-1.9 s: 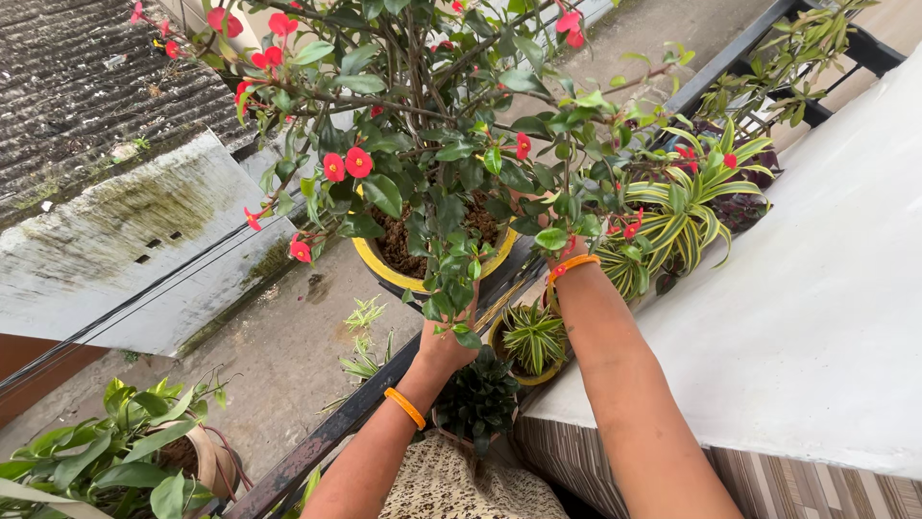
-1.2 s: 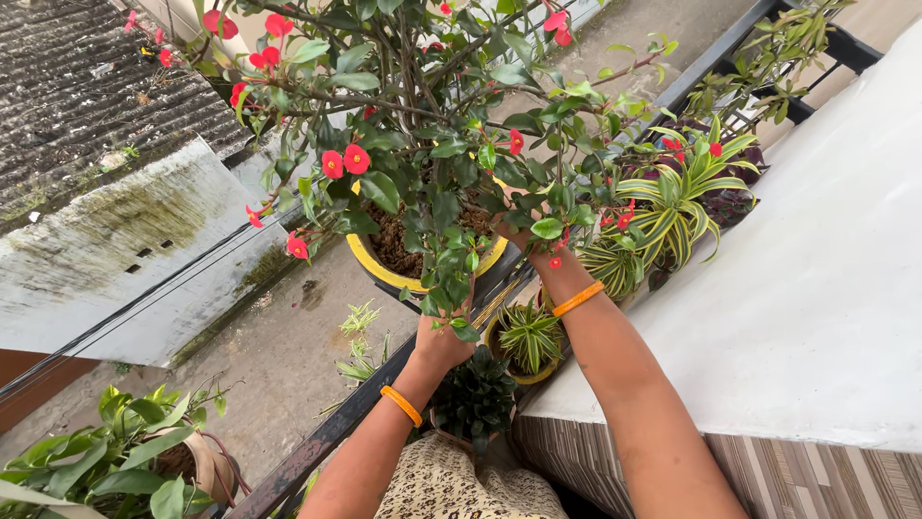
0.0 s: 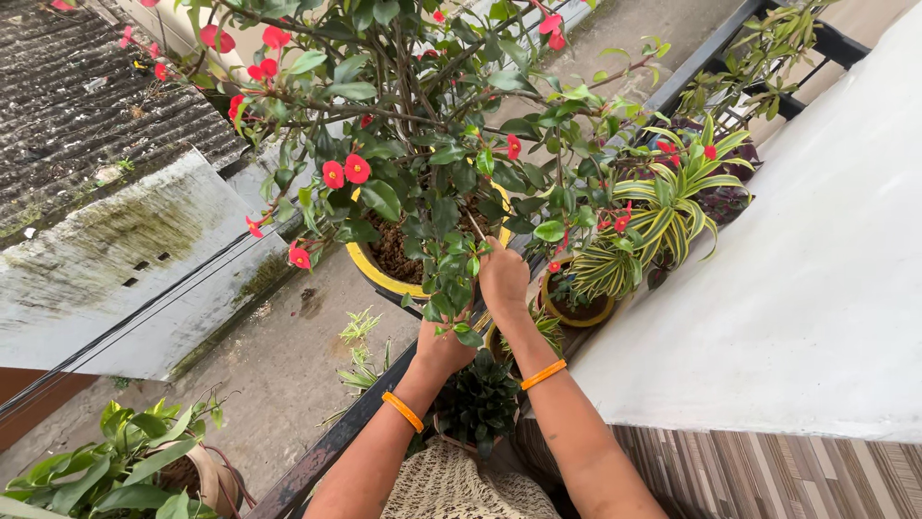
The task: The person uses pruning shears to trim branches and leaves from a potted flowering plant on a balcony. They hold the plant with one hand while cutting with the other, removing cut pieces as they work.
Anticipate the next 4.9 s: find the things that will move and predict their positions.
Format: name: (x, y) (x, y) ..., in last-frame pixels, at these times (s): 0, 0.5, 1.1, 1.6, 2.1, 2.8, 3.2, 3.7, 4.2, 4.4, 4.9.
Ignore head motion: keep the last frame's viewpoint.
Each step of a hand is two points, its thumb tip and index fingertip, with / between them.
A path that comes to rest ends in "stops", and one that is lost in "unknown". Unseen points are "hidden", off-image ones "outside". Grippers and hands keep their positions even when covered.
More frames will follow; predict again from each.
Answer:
left hand: (472, 326)/(471, 279) (473, 334)/(470, 291) (476, 336)/(468, 314) (486, 336)/(478, 305) (484, 335)/(476, 311) (479, 340)/(471, 310) (470, 337)/(471, 313) (468, 332)/(472, 298) stops
right hand: (484, 253)/(489, 238) (526, 237)/(525, 220) (537, 183)/(541, 166) (529, 169)/(536, 155) (553, 218)/(549, 203) (510, 251)/(508, 242) (516, 251)/(505, 241) (512, 248)/(530, 234) (519, 242)/(522, 235) (511, 243)/(515, 232) (501, 231)/(507, 231)

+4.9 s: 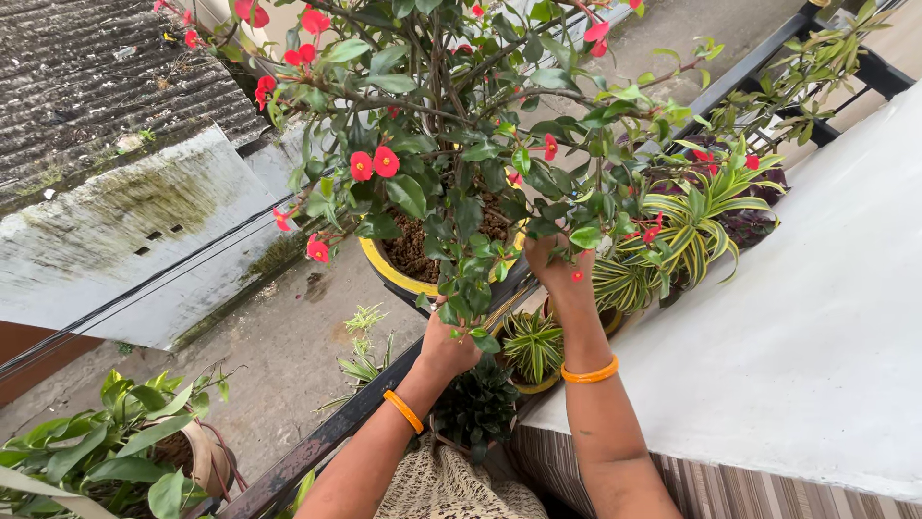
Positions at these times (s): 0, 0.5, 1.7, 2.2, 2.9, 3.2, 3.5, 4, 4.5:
left hand: (482, 334)/(482, 308) (476, 342)/(477, 310) (485, 340)/(482, 311) (448, 352)/(428, 291) (442, 357)/(422, 296) stops
right hand: (519, 238)/(525, 238) (485, 215)/(491, 207) (527, 233)/(532, 224) (512, 291)/(517, 263) (531, 291)/(539, 268) (485, 287)/(497, 277) (489, 301)/(500, 302) (514, 277)/(524, 261) (522, 271)/(532, 249)

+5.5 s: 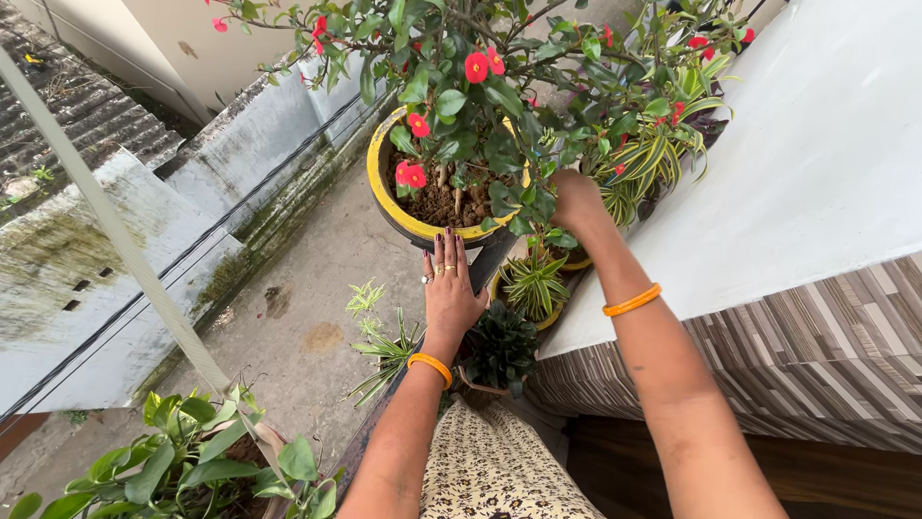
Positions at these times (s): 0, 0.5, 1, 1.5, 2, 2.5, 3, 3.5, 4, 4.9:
green-handled screwdriver-like tool: hidden hidden hidden (463, 216) (443, 226) (456, 228) (453, 238) (405, 235) hidden hidden
left hand: (485, 286)/(454, 236) (486, 287)/(449, 236) (488, 284)/(443, 236) (484, 285)/(439, 236) (485, 273)/(437, 236) (492, 282)/(438, 238) (462, 287)/(448, 267) (412, 258)/(410, 261) (379, 202)/(381, 208) (367, 183)/(366, 184)
right hand: (549, 215)/(551, 188) (542, 219)/(545, 190) (529, 229)/(537, 194) (484, 228)/(487, 220) (449, 237)/(453, 229) (466, 237)/(471, 227) (467, 269)/(469, 256) (442, 260)/(447, 241) (431, 257)/(443, 236) (432, 254)/(442, 236)

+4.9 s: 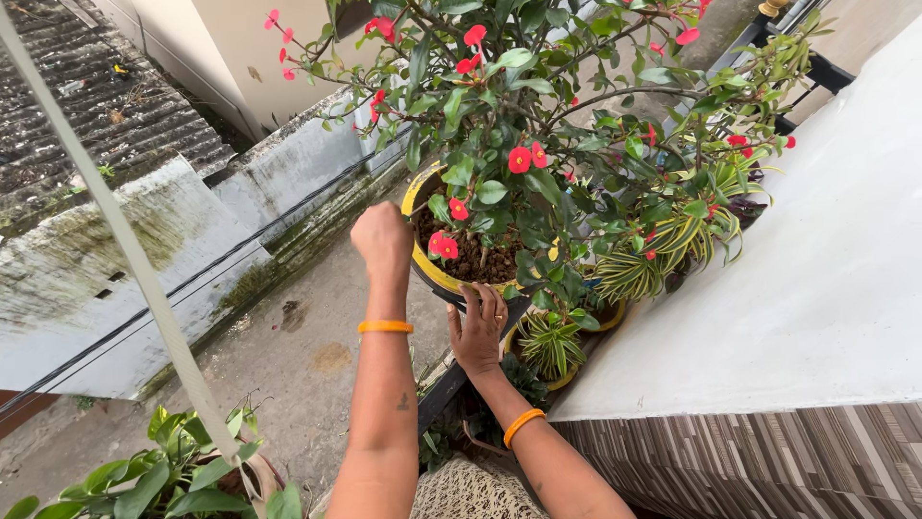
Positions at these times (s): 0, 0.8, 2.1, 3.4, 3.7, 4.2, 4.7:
left hand: (398, 226)/(396, 226) (413, 217)/(414, 223) (410, 202)/(415, 202) (432, 217)/(427, 223) (409, 220)/(405, 226) (426, 220)/(427, 219) (419, 232)/(418, 235)

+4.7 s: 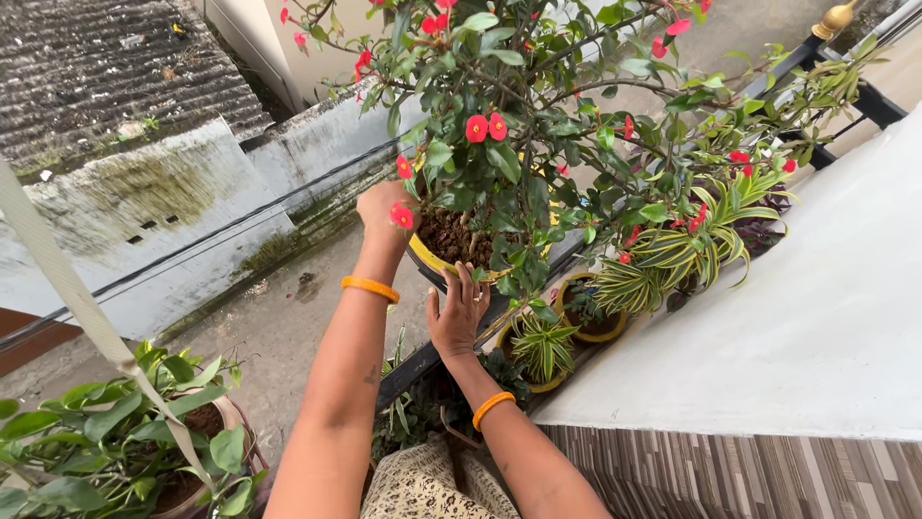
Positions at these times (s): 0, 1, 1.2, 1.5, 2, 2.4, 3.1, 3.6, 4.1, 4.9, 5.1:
left hand: (407, 204)/(405, 207) (418, 217)/(417, 221) (402, 212)/(398, 214) (421, 211)/(419, 218) (410, 221)/(408, 226) (408, 228)/(407, 228) (409, 228)/(406, 231) (414, 233)/(410, 234) (406, 226)/(404, 228) (400, 194)/(402, 201) (415, 203)/(413, 208)

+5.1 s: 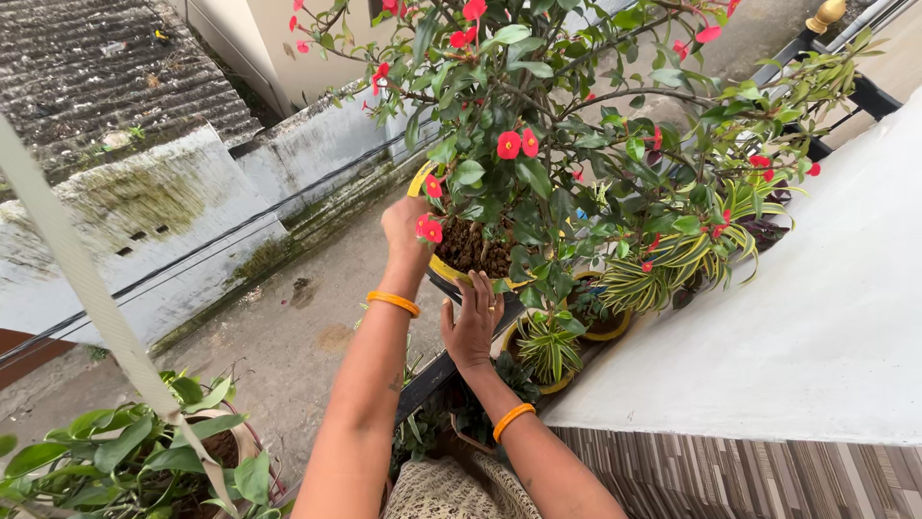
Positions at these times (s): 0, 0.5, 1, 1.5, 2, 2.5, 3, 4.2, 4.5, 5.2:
left hand: (424, 216)/(422, 221) (438, 212)/(434, 212) (437, 193)/(432, 190) (431, 183)/(422, 186) (450, 178)/(440, 179) (419, 182)/(420, 171) (413, 170)/(418, 171) (431, 164)/(431, 160) (433, 158)/(431, 149) (421, 170)/(421, 171)

